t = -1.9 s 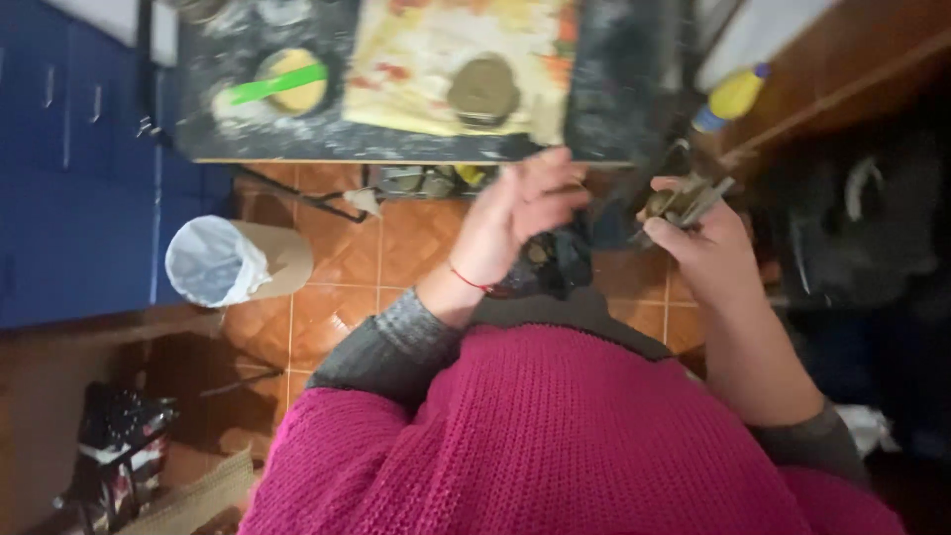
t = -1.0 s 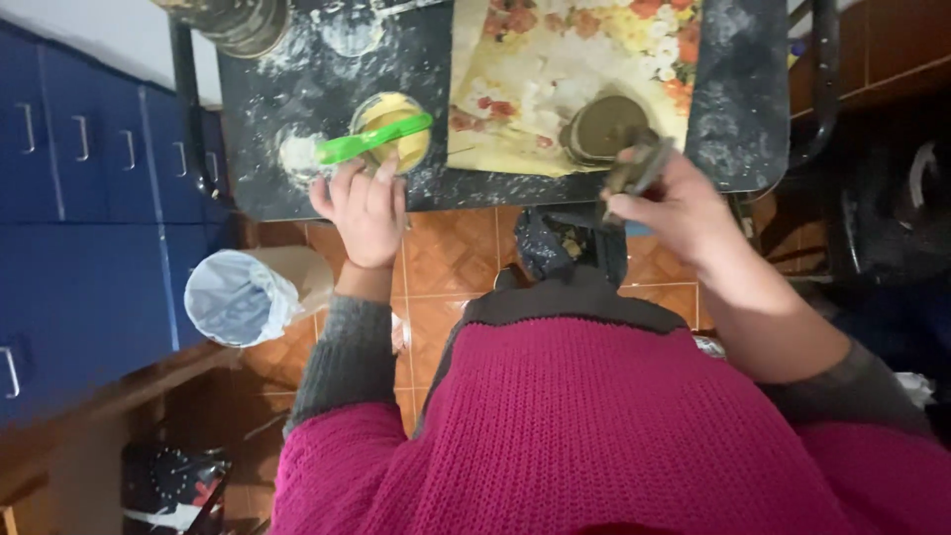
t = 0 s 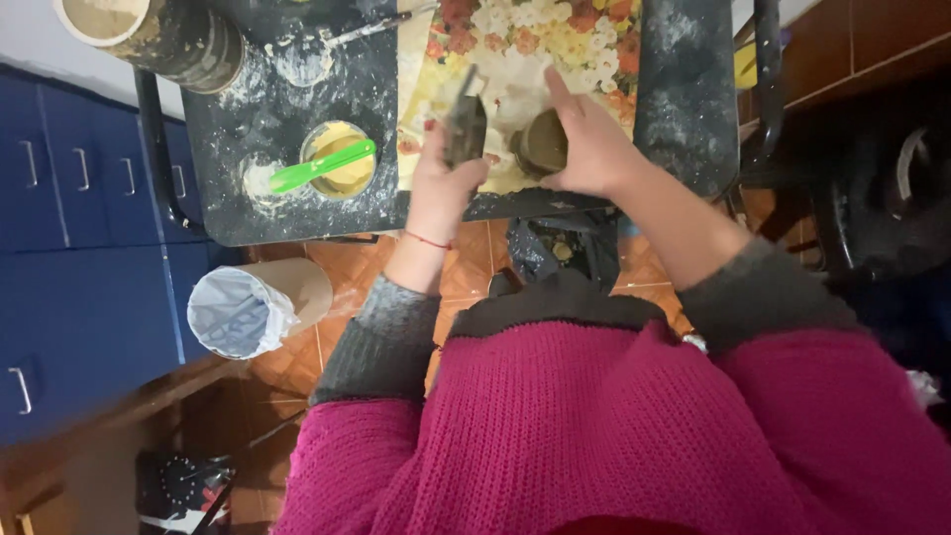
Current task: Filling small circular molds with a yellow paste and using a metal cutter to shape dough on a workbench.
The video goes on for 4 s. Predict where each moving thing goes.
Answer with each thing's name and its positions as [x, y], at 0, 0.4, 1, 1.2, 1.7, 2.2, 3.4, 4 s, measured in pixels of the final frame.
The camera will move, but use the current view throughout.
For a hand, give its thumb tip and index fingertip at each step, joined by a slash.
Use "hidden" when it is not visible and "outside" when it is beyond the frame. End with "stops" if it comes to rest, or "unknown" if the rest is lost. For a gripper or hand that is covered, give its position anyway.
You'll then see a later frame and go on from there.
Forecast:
metal screw clamp: [464, 126] [554, 135] [551, 149] [549, 147] [502, 170] hidden hidden hidden
round brass mold with lid: [544, 144] [564, 151] [550, 154] [549, 153] [531, 156] [532, 162] [513, 171] hidden
left hand: [482, 162]/[466, 116] [554, 168]/[530, 107] [531, 202]/[555, 103] [539, 200]/[563, 105] [544, 197]/[565, 104] [546, 199]/[568, 106] [539, 208]/[573, 121] [560, 190]/[564, 97]
right hand: [546, 189]/[545, 70] [556, 190]/[569, 67] [561, 194]/[595, 85] [574, 182]/[616, 57] [530, 174]/[539, 147] [535, 160]/[552, 161] [569, 200]/[578, 171] [547, 86]/[576, 110]

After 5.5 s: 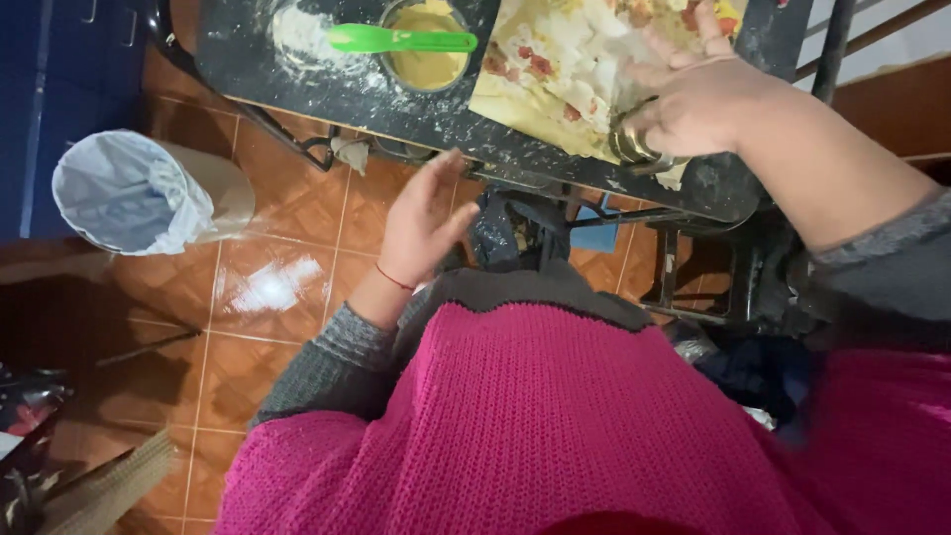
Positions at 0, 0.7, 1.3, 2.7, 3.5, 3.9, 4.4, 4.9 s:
metal screw clamp: [658, 158] [678, 90] [678, 90] outside outside outside hidden hidden
round brass mold with lid: [639, 137] [657, 99] [657, 99] outside outside outside hidden hidden
round brass mold filled with yellow paste: hidden hidden hidden outside outside outside [834, 326] [675, 183]
clear bowl of yellow paste: [425, 43] [471, 54] [440, 45] hidden hidden hidden [500, 76] [500, 76]
left hand: [472, 209]/[452, 152] [473, 90]/outside [450, 80]/outside unknown
right hand: [650, 124]/[650, 129] [507, 106]/[490, 80] [489, 138]/[454, 73] outside outside outside [795, 355]/[857, 294] [658, 221]/[684, 136]

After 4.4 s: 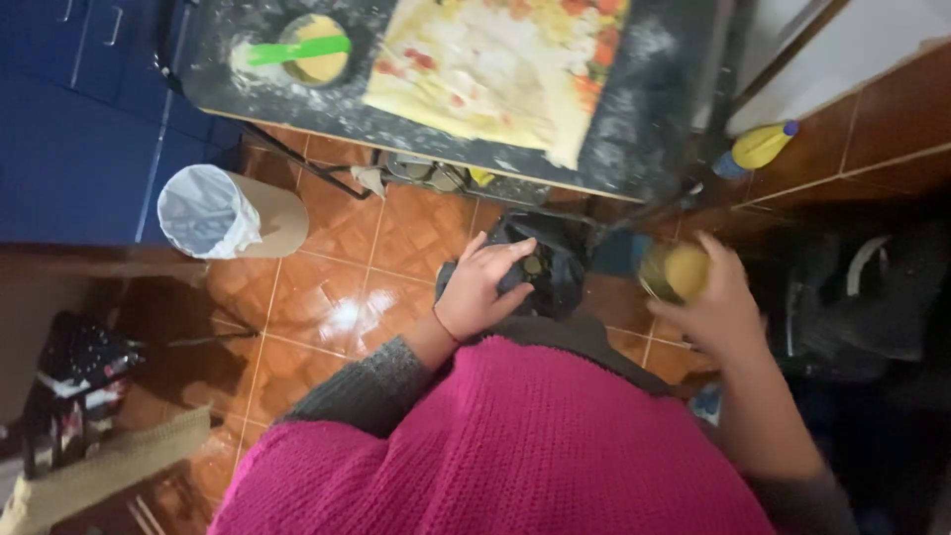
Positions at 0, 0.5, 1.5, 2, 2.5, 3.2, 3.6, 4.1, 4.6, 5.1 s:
round brass mold filled with yellow paste: [673, 272] [435, 149] [364, 173] stops
clear bowl of yellow paste: [315, 51] [315, 51] [280, 135] [370, 204] [371, 172] [364, 165] [364, 158] [338, 167] [375, 168] [378, 161]
green plastic spatula: [299, 51] [299, 51] [367, 102] [350, 192] [409, 190] [412, 208] [466, 167] [483, 179] [428, 185] [412, 209]
left hand: [527, 293]/[531, 245] [318, 270]/[297, 230] [234, 144]/[253, 131] [295, 154]/[361, 141] [319, 156]/[337, 122] [303, 140]/[332, 111] [294, 135]/[345, 122] [261, 144]/[323, 126] [315, 140]/[355, 121] [304, 144]/[348, 115]
right hand: [652, 309]/[704, 236] [470, 190]/[463, 108] [315, 126]/[306, 126] [317, 183]/[266, 165] [376, 213]/[396, 212] [377, 223]/[390, 222] [432, 186]/[431, 191] [475, 199]/[472, 179] [404, 199]/[398, 176] [384, 223]/[389, 235]

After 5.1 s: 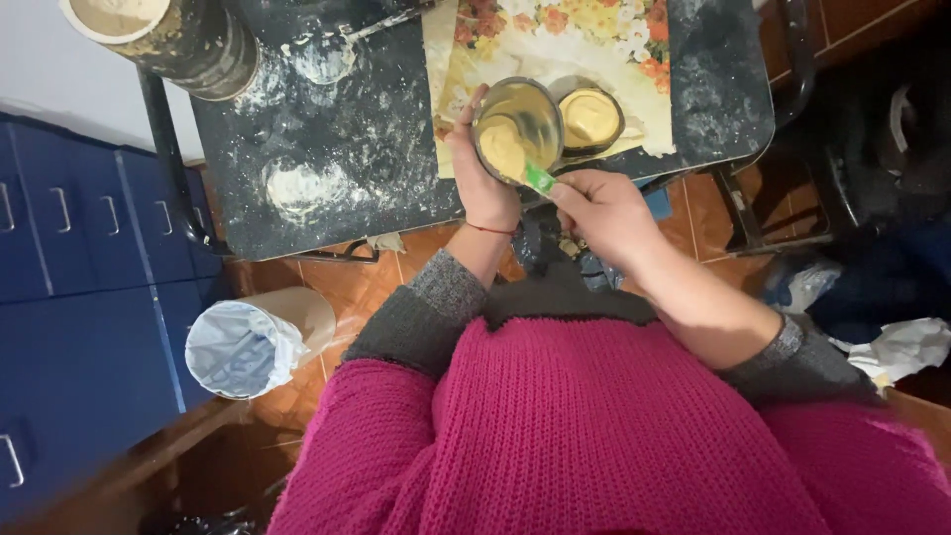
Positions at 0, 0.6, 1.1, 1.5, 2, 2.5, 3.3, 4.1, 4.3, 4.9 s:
clear bowl of yellow paste: [517, 132] [448, 167] [447, 186] [446, 190] [450, 196] [447, 194] [455, 191] [509, 149] [499, 146] [452, 172]
green plastic spatula: [539, 180] [602, 132] [609, 139] [601, 142] [597, 139] [600, 135] [599, 142] [548, 182] [542, 191] [608, 132]
left hand: [453, 130]/[484, 91] [376, 162]/[432, 124] [369, 177]/[437, 135] [369, 184]/[434, 142] [372, 190]/[434, 146] [368, 190]/[433, 147] [376, 181]/[441, 142] [472, 134]/[481, 101] [448, 135]/[466, 103] [380, 168]/[440, 129]
right hand: [555, 190]/[553, 203] [629, 145]/[616, 123] [633, 154]/[610, 140] [630, 155]/[606, 142] [621, 153]/[603, 139] [628, 154]/[613, 136] [621, 150]/[606, 131] [565, 190]/[562, 174] [559, 197]/[557, 182] [618, 145]/[625, 133]

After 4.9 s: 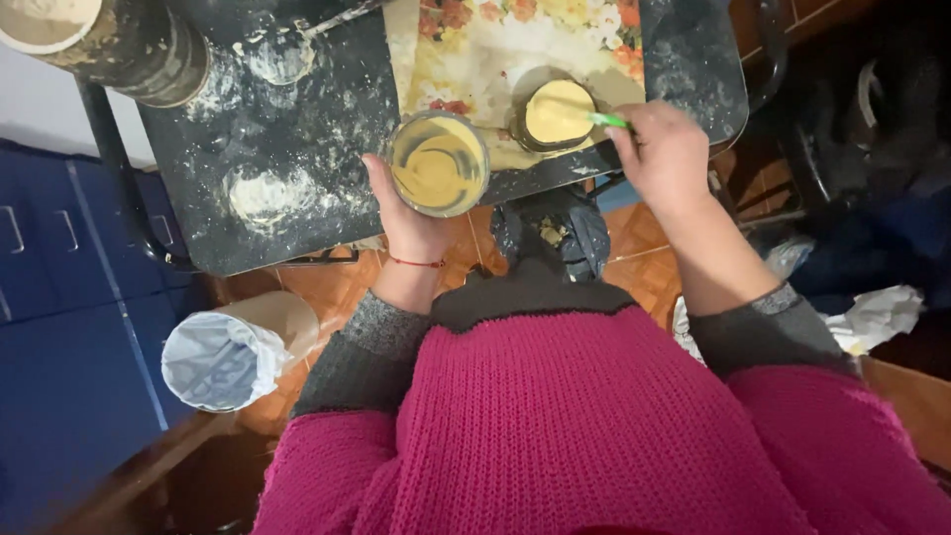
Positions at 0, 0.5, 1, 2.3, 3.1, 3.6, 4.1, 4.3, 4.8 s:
round brass lid: hidden hidden hidden hidden outside outside outside outside [722, 352]
clear bowl of yellow paste: [438, 163] [447, 168] [440, 162] [329, 179] hidden hidden [405, 214] stops
green plastic spatula: [602, 119] [607, 123] [592, 120] [381, 120] hidden hidden hidden [379, 232] [379, 232]
left hand: [362, 161]/[425, 118] [368, 163]/[427, 122] [371, 147]/[435, 110] [345, 183]/[341, 158] unknown
right hand: [612, 133]/[619, 120] [620, 134]/[626, 120] [605, 133]/[603, 114] [428, 117]/[422, 124] [811, 204]/[812, 197] outside outside outside/[904, 227] [696, 206]/[633, 214]

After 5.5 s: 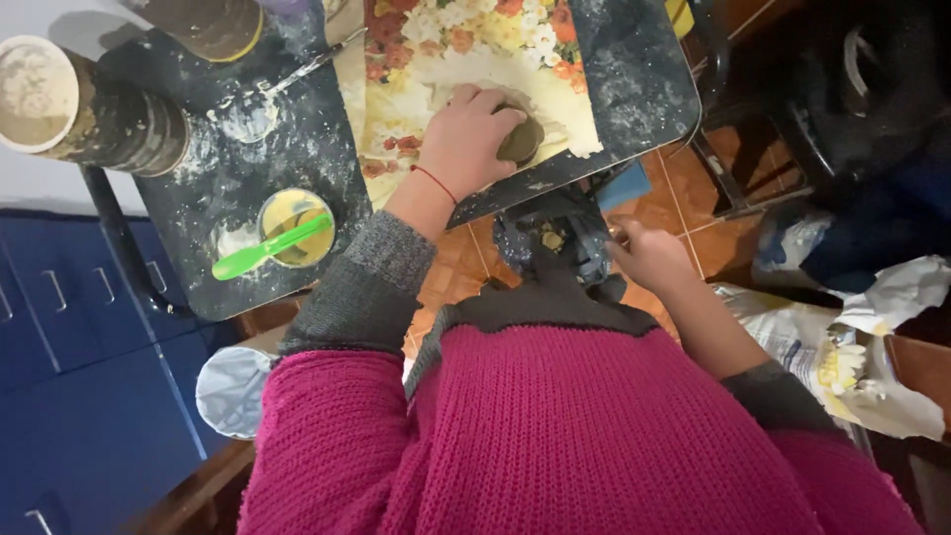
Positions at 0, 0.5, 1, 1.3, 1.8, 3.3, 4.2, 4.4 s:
round brass lid: [514, 134] [512, 131] [510, 114] [510, 116] [506, 133] [364, 156] stops
clear bowl of yellow paste: [297, 227] [297, 227] [297, 227] [297, 227] [297, 227] [243, 186] [259, 177] [254, 183]
left hand: [506, 165]/[520, 118] [506, 142]/[503, 78] [496, 116]/[473, 84] [499, 119]/[472, 85] [444, 171]/[434, 140] [268, 185]/[239, 140] [297, 193]/[208, 112] [317, 214]/[222, 115]
right hand: [607, 247]/[614, 218] [587, 170]/[586, 152] [538, 109]/[540, 90] [538, 113]/[542, 86] [544, 117]/[510, 103] [389, 206]/[332, 184] [356, 222]/[298, 185] [401, 220]/[344, 181]

